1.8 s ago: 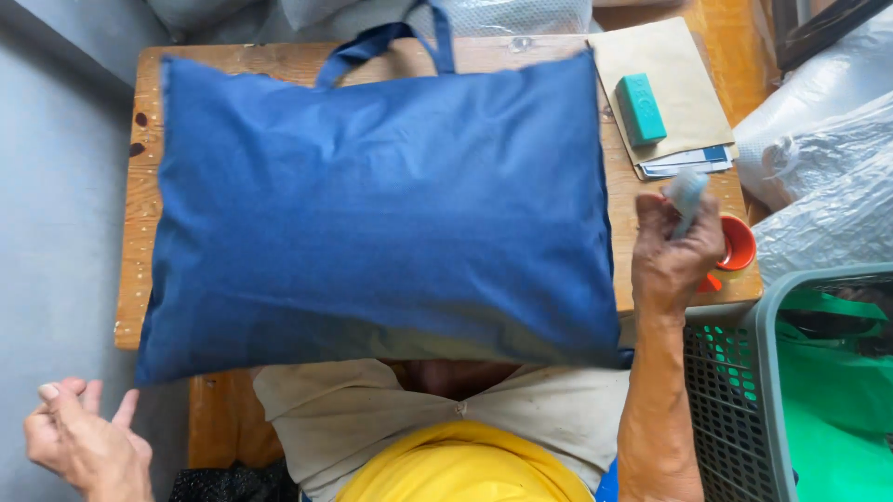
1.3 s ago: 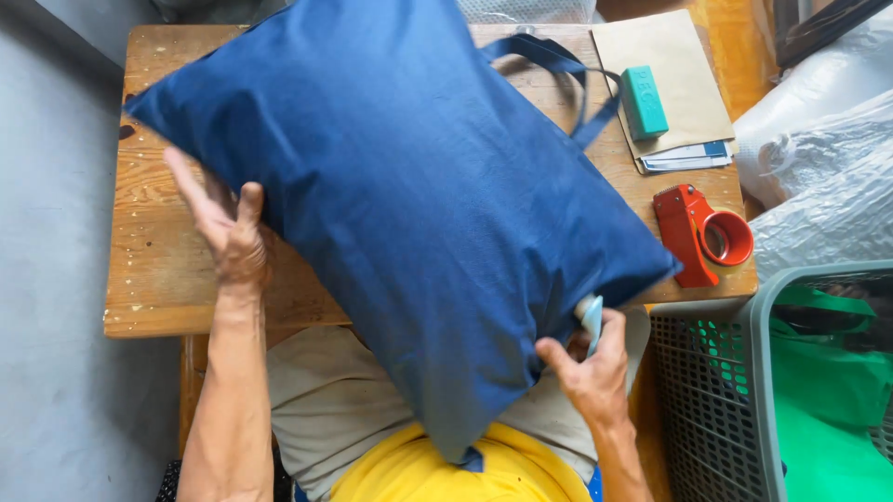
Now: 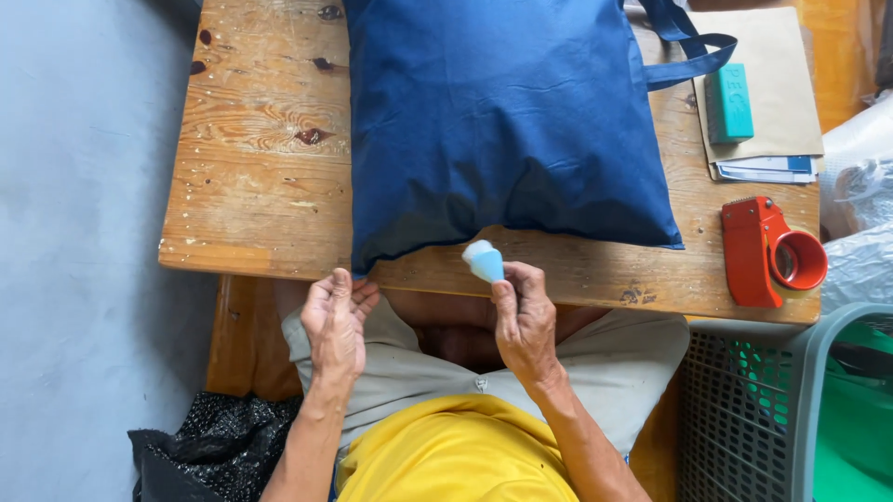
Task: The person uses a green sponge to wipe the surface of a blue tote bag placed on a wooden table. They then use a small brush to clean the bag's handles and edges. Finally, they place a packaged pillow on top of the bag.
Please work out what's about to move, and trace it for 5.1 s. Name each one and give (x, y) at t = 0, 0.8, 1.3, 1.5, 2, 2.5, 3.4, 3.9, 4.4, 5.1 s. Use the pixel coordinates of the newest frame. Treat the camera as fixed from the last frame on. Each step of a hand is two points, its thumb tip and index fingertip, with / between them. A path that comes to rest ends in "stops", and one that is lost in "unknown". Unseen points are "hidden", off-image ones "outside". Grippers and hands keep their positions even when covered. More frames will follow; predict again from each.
blue tote bag with clear front and pillow inside: (495, 77) (491, 77) (496, 81) (487, 79) (483, 88) (485, 90) stops
small light blue brush: (495, 276) (423, 279) (437, 279) (460, 284) (487, 279) (494, 280) (512, 275) (556, 279) (609, 297) (613, 301)
left hand: (343, 266)/(346, 271) (343, 269)/(346, 269) (340, 267)/(342, 267) (361, 264)/(367, 272) (379, 254)/(382, 258) (406, 260)/(409, 260) (433, 261)/(441, 258) (476, 262)/(481, 271) (486, 264)/(500, 265) (555, 264)/(571, 270)
right hand: (498, 283)/(503, 270) (425, 281)/(431, 278) (438, 280)/(443, 280) (458, 284)/(464, 284) (485, 280)/(490, 282) (491, 283)/(495, 284) (504, 277)/(510, 278) (545, 282)/(549, 284) (598, 301)/(599, 306) (598, 304)/(600, 306)

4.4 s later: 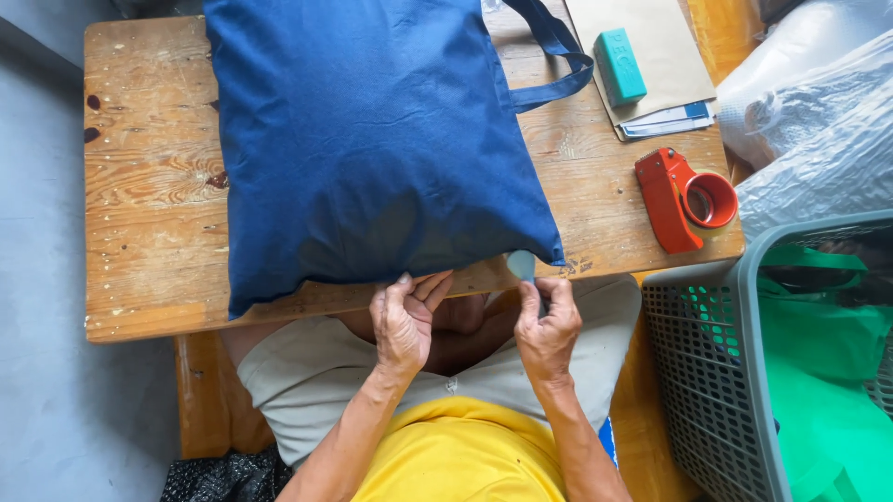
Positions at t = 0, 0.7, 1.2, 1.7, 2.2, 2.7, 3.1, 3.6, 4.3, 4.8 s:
blue tote bag with clear front and pillow inside: (370, 114) (369, 113) (369, 110) (359, 108) (358, 111) (306, 127) (288, 156) (220, 167) (263, 77) (312, 198)
small light blue brush: (527, 280) (526, 284) (553, 286) (592, 274) (575, 259) (612, 162) (614, 157) stops
left hand: (414, 273)/(426, 271) (479, 259)/(496, 261) (532, 254)/(553, 261) (526, 257)/(542, 249) (513, 266)/(530, 267) (317, 371)/(321, 359) (239, 373)/(235, 357) (144, 305)/(128, 276) outside (576, 254)/(581, 168)
right hand: (526, 285)/(530, 290) (524, 289)/(528, 290) (555, 289)/(559, 292) (585, 278)/(587, 283) (571, 258)/(574, 263) (618, 184)/(612, 155) (570, 121)/(584, 103) (425, 154)/(434, 33) (321, 303)/(311, 274) (454, 424)/(433, 409)

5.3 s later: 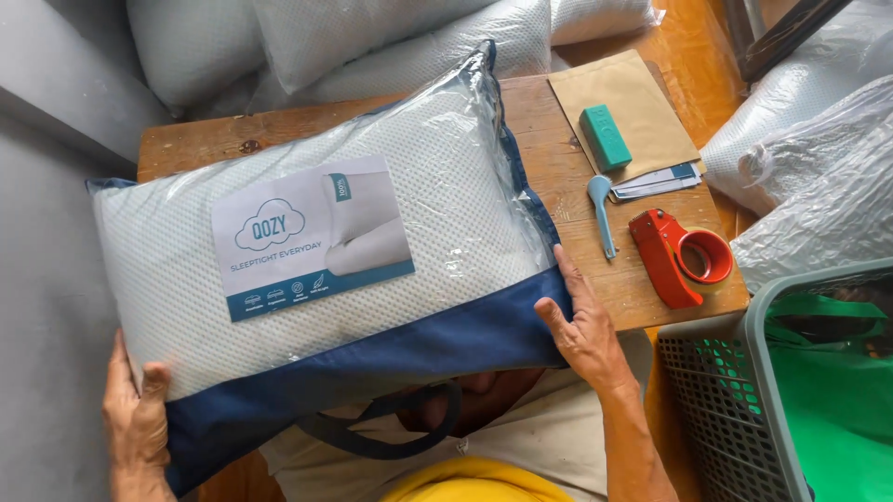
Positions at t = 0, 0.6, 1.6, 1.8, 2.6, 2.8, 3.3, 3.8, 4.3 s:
blue tote bag with clear front and pillow inside: (328, 265) (381, 206) (380, 207) (382, 209) (386, 244) (387, 243) (400, 255) (390, 159) (392, 173)
left hand: (157, 363)/(119, 329) (283, 265)/(192, 205) (313, 242)/(267, 179) (308, 236)/(264, 175) (271, 259)/(228, 239) (293, 267)/(243, 253) (338, 275)/(298, 231) (342, 171)/(306, 141) (333, 191)/(304, 174)
right hand: (542, 302)/(559, 251) (515, 235)/(553, 183) (451, 237)/(491, 173) (449, 246)/(491, 183) (424, 359)/(461, 287) (472, 264)/(510, 229) (478, 368)/(534, 276) (439, 239)/(495, 174) (436, 263)/(495, 204)

